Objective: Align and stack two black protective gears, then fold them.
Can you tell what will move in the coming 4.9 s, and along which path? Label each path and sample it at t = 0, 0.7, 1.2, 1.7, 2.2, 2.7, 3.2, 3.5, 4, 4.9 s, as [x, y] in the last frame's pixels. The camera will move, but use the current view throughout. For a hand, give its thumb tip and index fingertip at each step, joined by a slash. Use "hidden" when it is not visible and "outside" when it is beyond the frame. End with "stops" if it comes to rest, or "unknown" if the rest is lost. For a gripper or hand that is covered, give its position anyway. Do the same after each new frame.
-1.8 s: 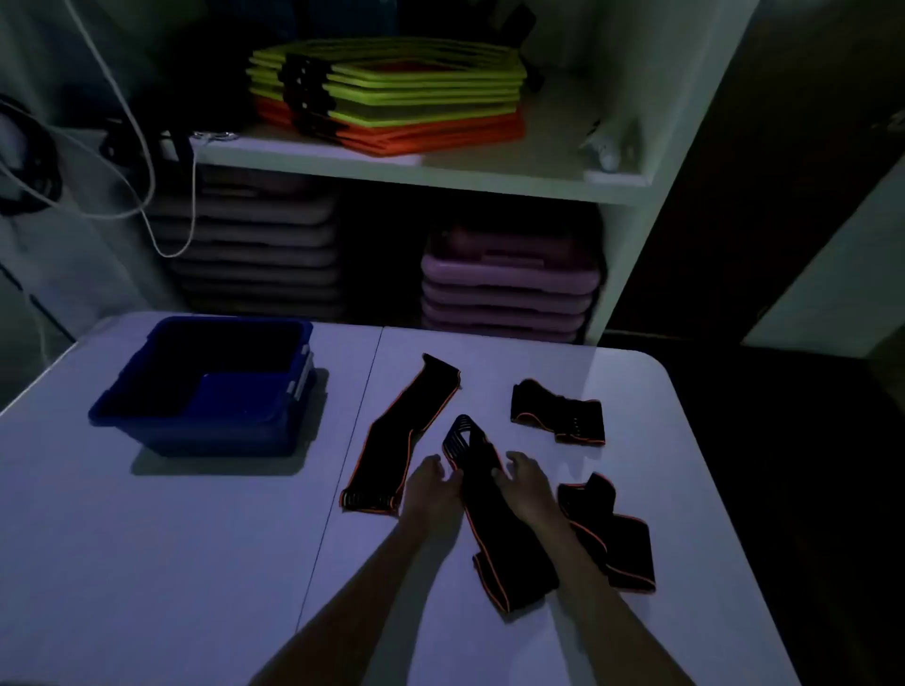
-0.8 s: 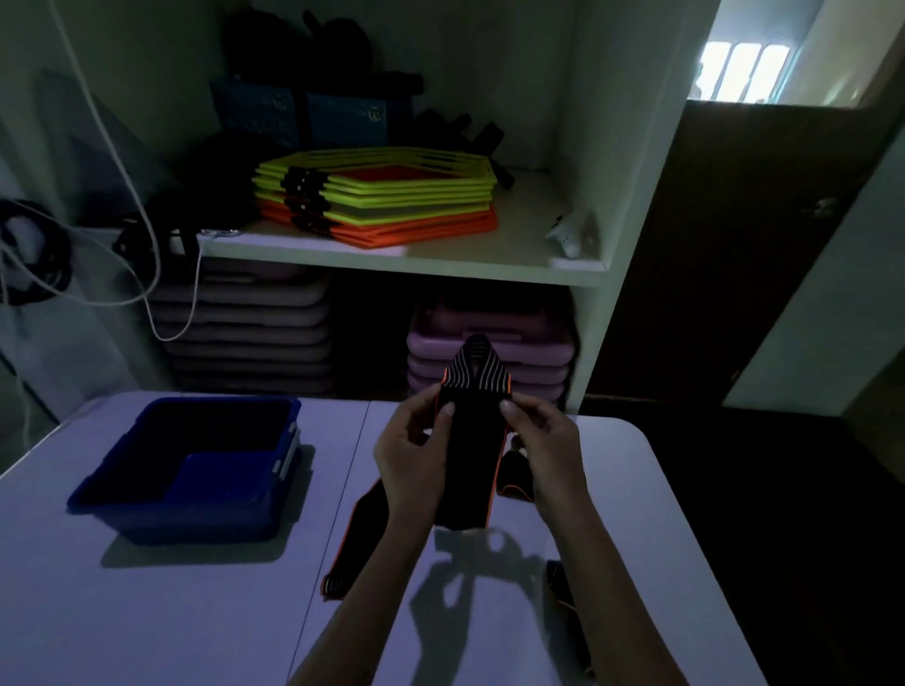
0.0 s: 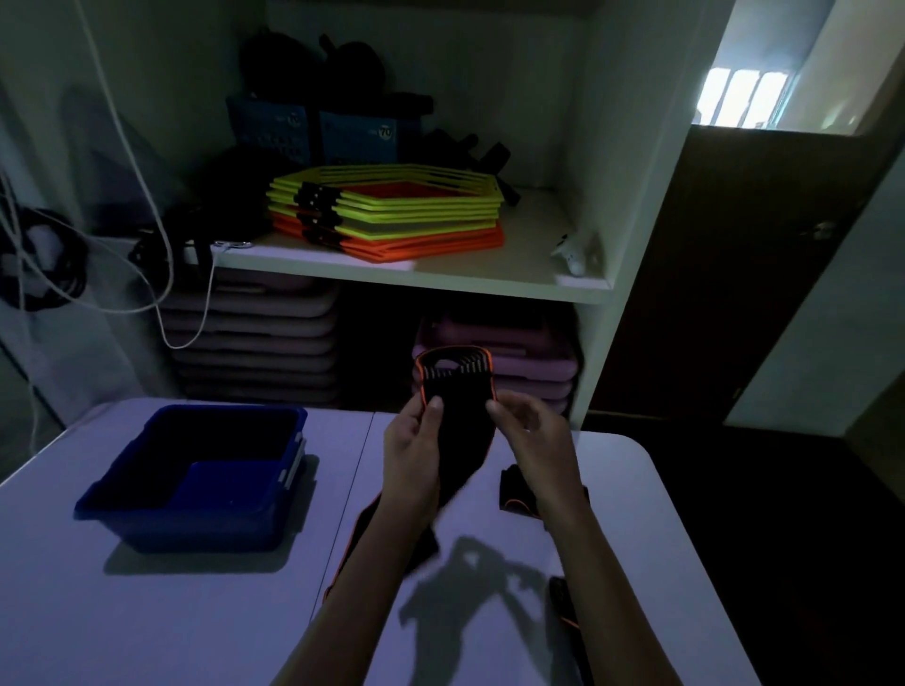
black wrap with orange trim: [455, 450] [497, 517] [461, 625] [435, 627] stops
black wrap with orange trim: [361, 535] [361, 535] [361, 535] [361, 535] [371, 512] [378, 533] [424, 551] [346, 555] [307, 567] [288, 601]
left hand: [442, 396]/[458, 390] [467, 563]/[467, 567] [434, 652]/[434, 634] [358, 616]/[359, 592] [333, 610]/[348, 590] [357, 592]/[378, 589] [400, 591]/[408, 565] [365, 624]/[357, 603] [330, 619]/[332, 601] outside/[313, 674]
right hand: [492, 404]/[491, 396] [517, 404]/[521, 408] [489, 543]/[483, 534] [429, 605]/[428, 590] [390, 585]/[372, 582] [427, 582]/[411, 582] [466, 612]/[456, 603] [418, 587]/[412, 573] [372, 633]/[401, 658] [369, 633]/[381, 605]

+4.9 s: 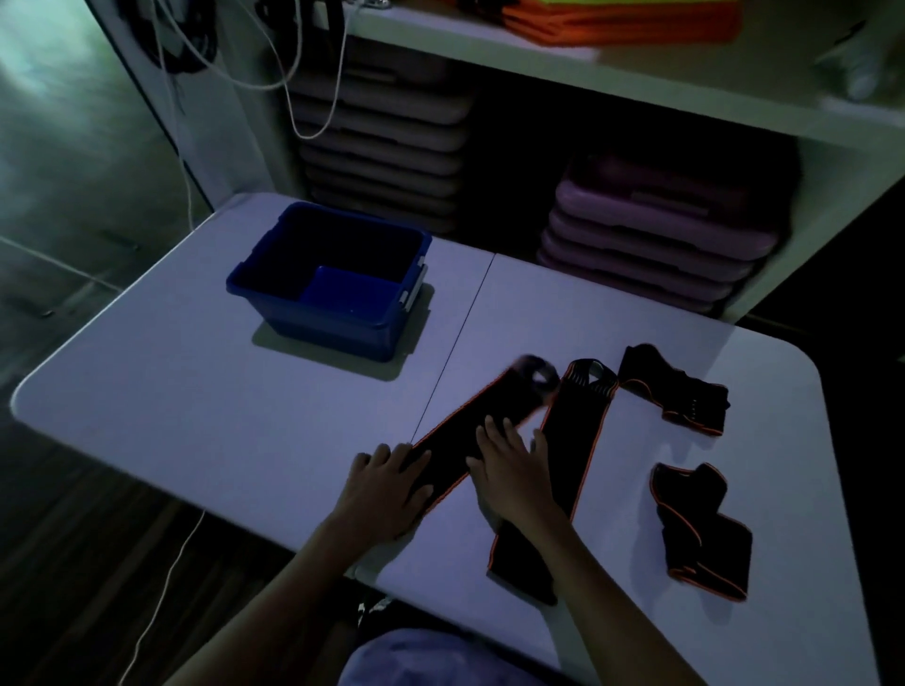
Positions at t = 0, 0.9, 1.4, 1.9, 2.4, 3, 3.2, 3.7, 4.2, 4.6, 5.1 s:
black wrap with orange trim: [563, 467] [563, 467] [563, 467] [563, 467] [563, 467] [579, 490] [585, 498] [599, 518] [599, 521] [593, 512] [585, 509]
black wrap with orange trim: [460, 438] [459, 457] [513, 379] [607, 364] [549, 492] [553, 500] [553, 498] [553, 490] [556, 491] [555, 474] [555, 470]
left hand: [423, 493]/[416, 470] [448, 396]/[454, 381] [502, 342]/[505, 298] [567, 434]/[570, 432] [505, 531]/[494, 541] [512, 536]/[515, 509] [513, 505]/[509, 483] [511, 484]/[517, 492] [500, 627]/[511, 550] [511, 541]/[511, 506] [508, 569]/[511, 526]
right hand: [469, 456]/[481, 435] [494, 383]/[488, 379] [563, 331]/[549, 325] [674, 285]/[681, 274] [600, 427]/[600, 421] [614, 427]/[609, 449] [615, 430]/[614, 462] [599, 491]/[598, 509] [528, 648]/[541, 586] [552, 553]/[554, 539] [555, 577]/[555, 544]

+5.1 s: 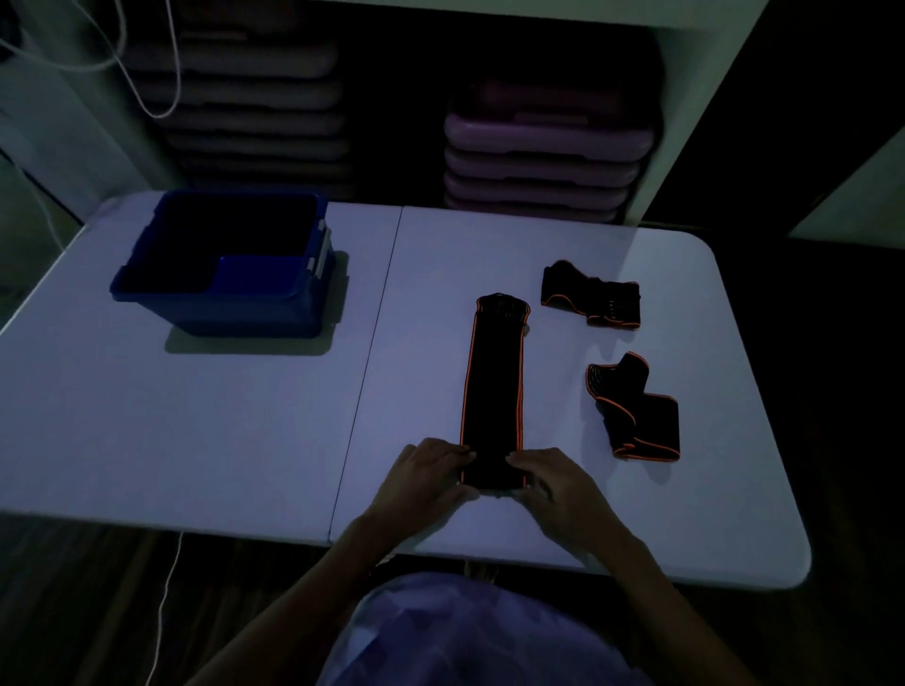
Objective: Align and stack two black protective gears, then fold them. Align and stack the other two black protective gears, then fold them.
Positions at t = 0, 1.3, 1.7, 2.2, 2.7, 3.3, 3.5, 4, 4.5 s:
black wrap with orange trim: [495, 396] [506, 378] [502, 372] [488, 387] [405, 376] [173, 365] [162, 350] [210, 370] [210, 370]
black wrap with orange trim: [495, 392] [503, 371] [499, 368] [486, 387] [410, 380] [180, 368] [167, 354] [210, 370] [210, 370]
left hand: [472, 492]/[468, 455] [483, 395]/[464, 420] [487, 422]/[473, 384] [470, 393]/[450, 384] [395, 382]/[388, 397] [158, 374]/[154, 374] [208, 381]/[198, 373] [589, 395]/[581, 427] [618, 374]/[609, 370]
right hand: [515, 486]/[511, 459] [527, 396]/[532, 405] [518, 423]/[520, 393] [506, 385]/[511, 383] [428, 389]/[441, 399] [199, 371]/[217, 371] [275, 385]/[281, 384] [653, 406]/[647, 402] [643, 361]/[638, 362]

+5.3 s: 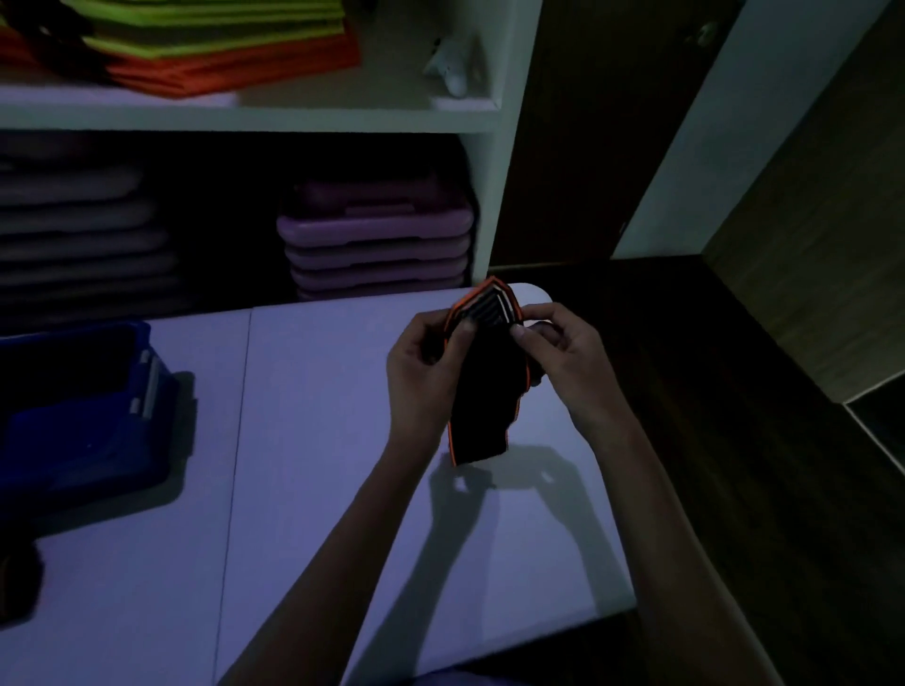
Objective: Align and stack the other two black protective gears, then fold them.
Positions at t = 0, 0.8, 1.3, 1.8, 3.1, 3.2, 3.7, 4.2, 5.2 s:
black wrap with orange trim: [485, 371] [464, 362] [417, 365] [342, 468] [343, 452] stops
black wrap with orange trim: [536, 361] [536, 361] [536, 361] [536, 361] [536, 361] [536, 361] [536, 361] [466, 313] [502, 251]
left hand: [468, 320]/[470, 319] [449, 364]/[446, 372] [412, 471]/[391, 491] [317, 535]/[318, 542] [339, 546]/[329, 500] [338, 536]/[334, 499] [438, 388]/[438, 382] [465, 351]/[462, 328] [454, 229]/[474, 219]
right hand: [515, 328]/[510, 320] [497, 312]/[497, 306] [430, 264]/[431, 259] [358, 399]/[364, 397] [361, 549]/[360, 517] [360, 546]/[360, 519] [478, 392]/[482, 386] [489, 356]/[487, 357] [519, 243]/[508, 235]

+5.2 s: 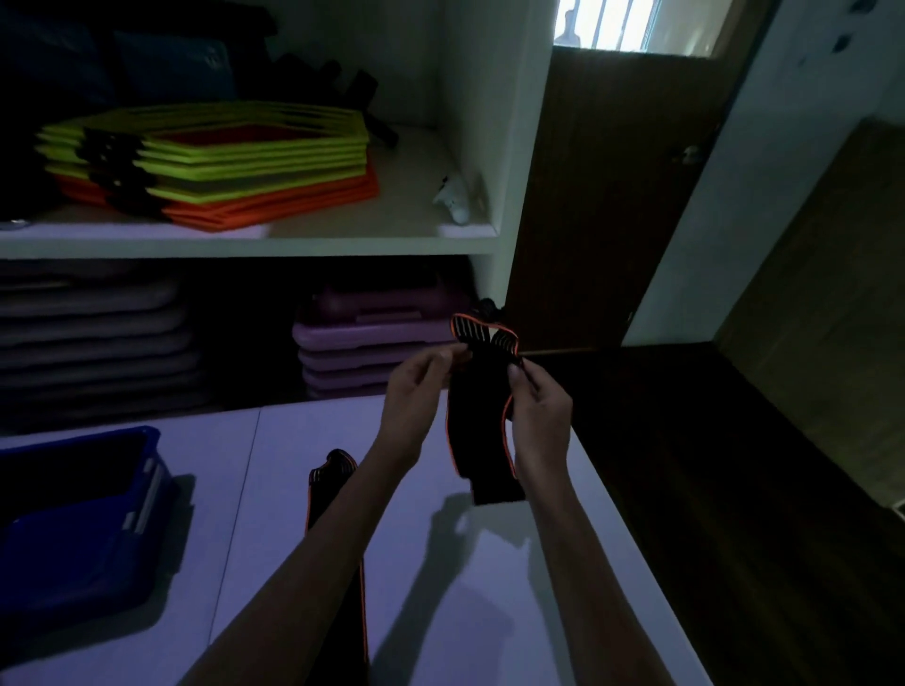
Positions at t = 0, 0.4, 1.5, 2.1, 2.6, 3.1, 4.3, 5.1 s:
black wrap with orange trim: [337, 566] [337, 566] hidden [346, 596] [351, 589] [348, 573] [344, 569] [348, 577]
black wrap with orange trim: [482, 406] [460, 439] [335, 595] [337, 587] [341, 578] [340, 563] [335, 568] [338, 577]
left hand: [450, 356]/[468, 346] [451, 375]/[457, 365] outside [298, 591]/[296, 594] [330, 539]/[311, 513] [304, 515]/[303, 513] outside/[312, 685] outside
right hand: [512, 368]/[502, 358] [504, 365]/[501, 369] [349, 506]/[350, 506] [348, 493]/[355, 499] [349, 472]/[356, 487] [367, 513]/[358, 507] [385, 674]/[373, 685] outside

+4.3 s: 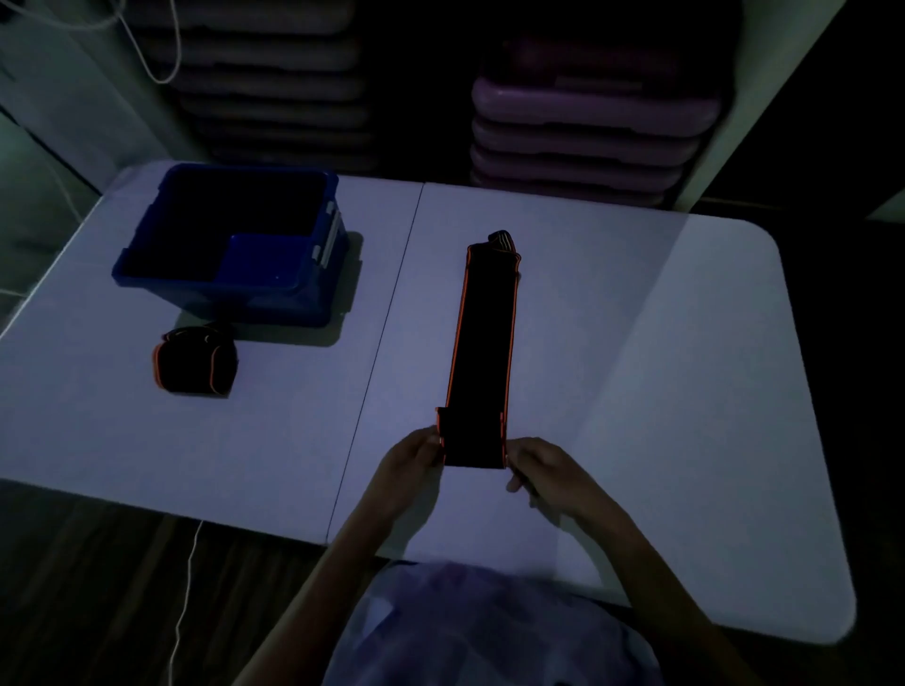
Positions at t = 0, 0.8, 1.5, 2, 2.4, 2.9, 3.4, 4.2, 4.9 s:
black wrap with orange trim: [482, 356] [482, 366] [483, 347] [485, 345] [487, 326] [488, 328] [495, 333] [478, 337] [485, 343]
black wrap with orange trim: [482, 351] [482, 360] [484, 340] [485, 338] [487, 320] [488, 322] [494, 327] [477, 331] [485, 337]
left hand: [435, 434]/[452, 432] [454, 474]/[459, 445] [458, 409]/[455, 383] [462, 444]/[462, 401] [465, 375]/[462, 367] [470, 356]/[452, 385] [476, 355]/[462, 356] [470, 354]/[445, 354] [469, 346]/[454, 383]
right hand: [514, 447]/[499, 451] [490, 492]/[488, 451] [500, 414]/[489, 387] [503, 412]/[495, 401] [502, 383]/[496, 369] [502, 373]/[507, 351] [508, 395]/[511, 356] [489, 385]/[498, 346] [499, 346]/[496, 355]

